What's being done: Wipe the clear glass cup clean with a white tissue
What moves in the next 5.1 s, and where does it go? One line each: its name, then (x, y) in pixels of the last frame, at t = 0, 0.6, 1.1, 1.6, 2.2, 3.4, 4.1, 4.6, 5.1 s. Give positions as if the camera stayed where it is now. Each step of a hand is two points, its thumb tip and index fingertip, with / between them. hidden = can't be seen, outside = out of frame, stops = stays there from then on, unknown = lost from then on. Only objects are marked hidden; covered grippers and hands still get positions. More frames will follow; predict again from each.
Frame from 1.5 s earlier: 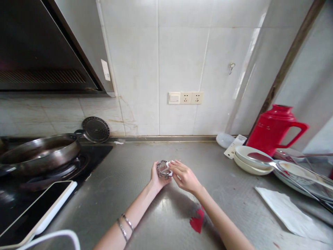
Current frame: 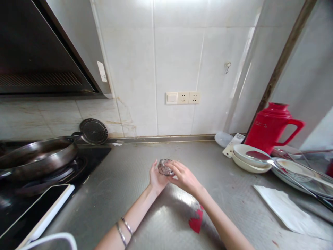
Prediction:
small white tissue: (169, 169) (175, 170) hidden hidden (167, 164) (162, 164) (165, 165) (156, 170) (163, 163)
left hand: (159, 160)/(167, 161) (161, 160)/(169, 163) (166, 163)/(167, 163) unknown
right hand: (170, 175)/(164, 165) (176, 173)/(167, 162) (169, 173)/(165, 160) (170, 175)/(159, 170) (175, 175)/(164, 165) (167, 174)/(158, 167) (171, 173)/(163, 168) (162, 184)/(153, 175) (163, 180)/(158, 167)

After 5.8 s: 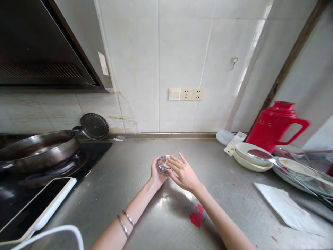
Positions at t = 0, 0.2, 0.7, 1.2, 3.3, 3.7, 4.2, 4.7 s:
clear glass cup: (165, 166) (165, 166) (164, 165) (162, 164) hidden (163, 162) (165, 160) (169, 160)
small white tissue: (168, 158) (164, 167) (163, 168) (169, 162) (164, 170) (179, 164) (178, 172) hidden
right hand: (170, 171)/(164, 164) (169, 173)/(163, 167) (168, 172)/(162, 170) (175, 169)/(166, 168) (170, 171)/(164, 171) (180, 161)/(176, 160) (173, 159)/(173, 170) (172, 160)/(174, 164)

